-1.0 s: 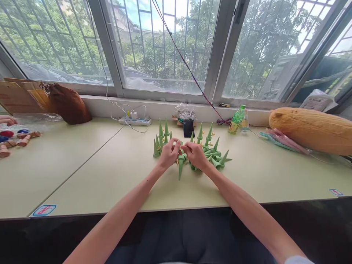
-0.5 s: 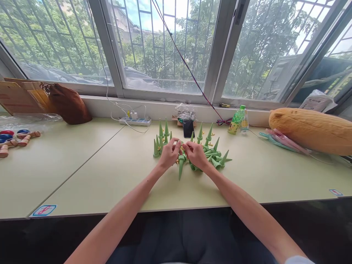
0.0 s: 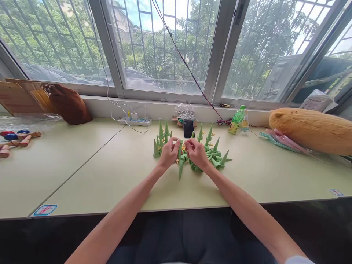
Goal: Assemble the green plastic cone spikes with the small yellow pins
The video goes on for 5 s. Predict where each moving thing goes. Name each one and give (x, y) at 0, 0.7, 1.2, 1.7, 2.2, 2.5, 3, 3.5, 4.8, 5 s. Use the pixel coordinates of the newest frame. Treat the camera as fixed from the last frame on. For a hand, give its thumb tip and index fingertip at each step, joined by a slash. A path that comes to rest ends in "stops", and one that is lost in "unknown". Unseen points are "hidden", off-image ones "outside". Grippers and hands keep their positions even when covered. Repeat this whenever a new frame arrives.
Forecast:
left hand: (181, 141)/(180, 144) (187, 148)/(184, 145) (188, 149)/(186, 145) (188, 149)/(186, 144) (182, 142)/(178, 141) stops

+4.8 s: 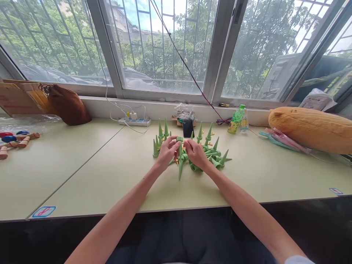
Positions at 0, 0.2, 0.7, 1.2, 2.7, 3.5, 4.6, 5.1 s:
left hand: (182, 142)/(180, 139) (182, 141)/(179, 139) (185, 143)/(181, 142) (185, 144)/(181, 144) (176, 136)/(181, 149) (182, 142)/(185, 149) (187, 151)/(184, 148) (185, 151)/(183, 148)
right hand: (185, 142)/(186, 150) (186, 141)/(186, 148) (187, 141)/(188, 148) (187, 141)/(188, 149) (190, 140)/(191, 147) (190, 139)/(192, 147) (190, 138)/(195, 147) (189, 139)/(194, 149)

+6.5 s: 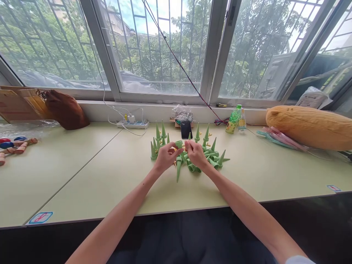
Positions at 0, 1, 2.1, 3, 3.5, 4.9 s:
left hand: (184, 150)/(178, 152) (175, 140)/(183, 155) (185, 151)/(185, 146) (180, 143)/(186, 156) (184, 149)/(182, 154) (176, 141)/(182, 153)

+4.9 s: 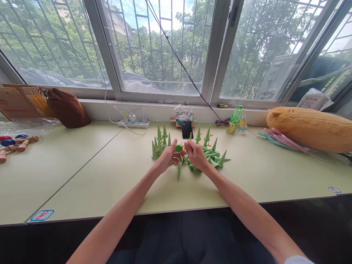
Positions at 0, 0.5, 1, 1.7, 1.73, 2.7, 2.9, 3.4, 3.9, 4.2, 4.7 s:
left hand: (178, 140)/(183, 153) (183, 146)/(182, 155) (186, 150)/(182, 153) (179, 140)/(183, 157) (179, 141)/(183, 157) (186, 151)/(184, 147) (185, 150)/(185, 145) (178, 140)/(179, 152) (181, 143)/(180, 154) (185, 147)/(181, 153) (185, 150)/(186, 145)

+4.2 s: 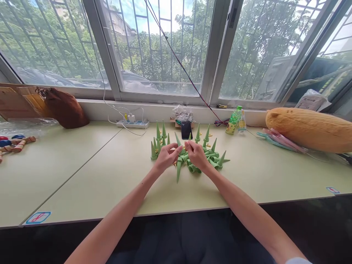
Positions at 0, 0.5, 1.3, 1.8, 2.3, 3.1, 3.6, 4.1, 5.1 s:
left hand: (184, 148)/(180, 153) (185, 150)/(185, 146) (183, 147)/(181, 143) (181, 144)/(184, 155) (185, 151)/(183, 149) (177, 141)/(184, 155) (181, 145)/(183, 154) (185, 149)/(183, 152) (186, 152)/(184, 147)

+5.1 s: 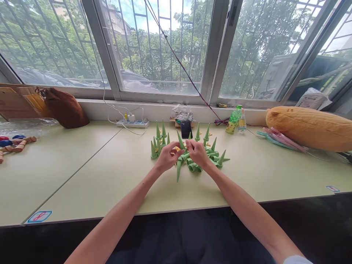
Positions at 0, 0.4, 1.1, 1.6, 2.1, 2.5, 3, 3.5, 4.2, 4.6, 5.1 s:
left hand: (185, 151)/(184, 146) (185, 151)/(186, 146) (180, 141)/(184, 158) (182, 145)/(185, 156) (186, 150)/(182, 155) (187, 152)/(182, 152) (186, 151)/(183, 150) (178, 140)/(184, 155) (186, 150)/(183, 152) (185, 148)/(183, 145) (179, 140)/(180, 157)

